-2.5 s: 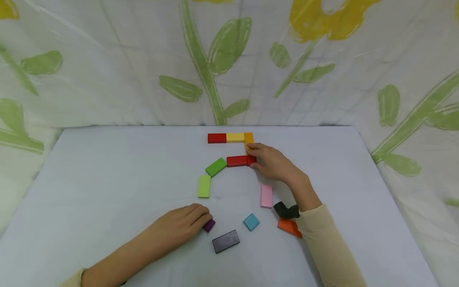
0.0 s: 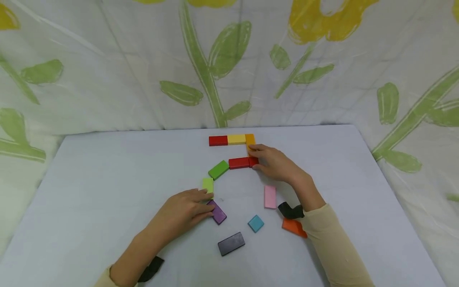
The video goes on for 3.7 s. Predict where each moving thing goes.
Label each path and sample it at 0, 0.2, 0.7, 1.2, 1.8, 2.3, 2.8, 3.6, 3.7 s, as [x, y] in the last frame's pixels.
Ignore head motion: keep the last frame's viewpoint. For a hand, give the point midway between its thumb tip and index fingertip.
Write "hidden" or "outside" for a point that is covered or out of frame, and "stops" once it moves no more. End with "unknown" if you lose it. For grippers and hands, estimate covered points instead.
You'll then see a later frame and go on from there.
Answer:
right hand: [247, 160] [247, 160] [248, 160] [246, 161] [246, 160] [246, 160] [246, 160] [244, 170] [248, 173]

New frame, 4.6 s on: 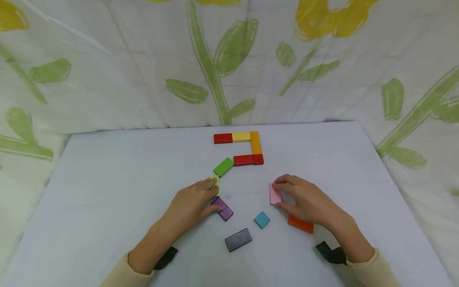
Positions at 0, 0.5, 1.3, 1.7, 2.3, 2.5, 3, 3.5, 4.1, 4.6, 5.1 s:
pink rectangular block: [275, 194] [269, 185] [262, 178] [262, 176] [260, 175] stops
right hand: [272, 198] [265, 190] [259, 182] [259, 184] [258, 181] [259, 180] [259, 180] [259, 180] [262, 179] [262, 192] [257, 216]

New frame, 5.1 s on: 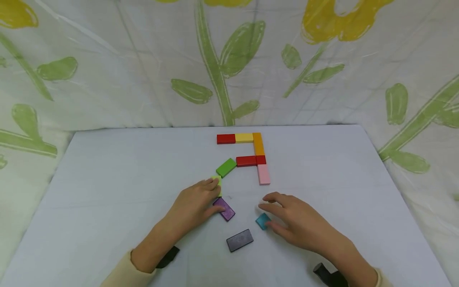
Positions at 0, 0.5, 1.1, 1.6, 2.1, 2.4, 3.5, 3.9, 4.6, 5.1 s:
teal square block: [263, 221] [263, 221] [264, 221] [263, 222] [265, 201] [259, 196] [258, 191] stops
right hand: [260, 217] [254, 229] [257, 228] [259, 227] [262, 207] [257, 202] [256, 193] [252, 198] [253, 195] [256, 196]

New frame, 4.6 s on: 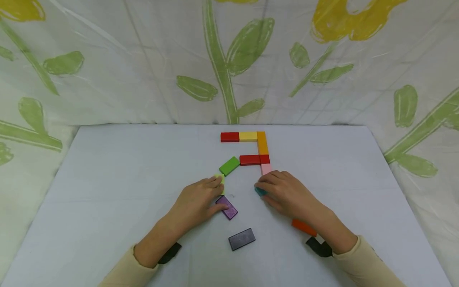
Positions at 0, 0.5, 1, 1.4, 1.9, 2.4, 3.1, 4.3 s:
dark gray rectangular block: [242, 239] [242, 239] [242, 239] [242, 239] [242, 239] [242, 239] [242, 239] [257, 213]
right hand: [256, 194] [259, 195] [258, 198] [260, 197] [259, 199] [263, 199] [247, 223] [253, 216]

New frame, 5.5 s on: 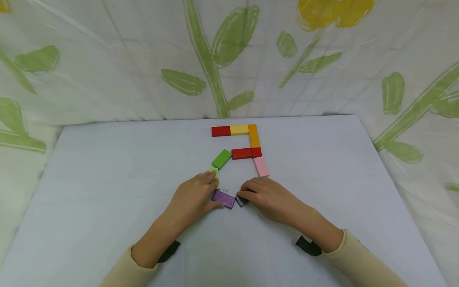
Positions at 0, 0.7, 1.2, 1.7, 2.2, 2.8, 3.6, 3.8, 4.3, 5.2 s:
red-orange rectangular block: [297, 218] [297, 218] [297, 218] [297, 218] [297, 215] [289, 198] [283, 192] stops
right hand: [241, 198] [255, 193] [273, 202] [285, 209] [295, 219] [286, 202] [275, 194] stops

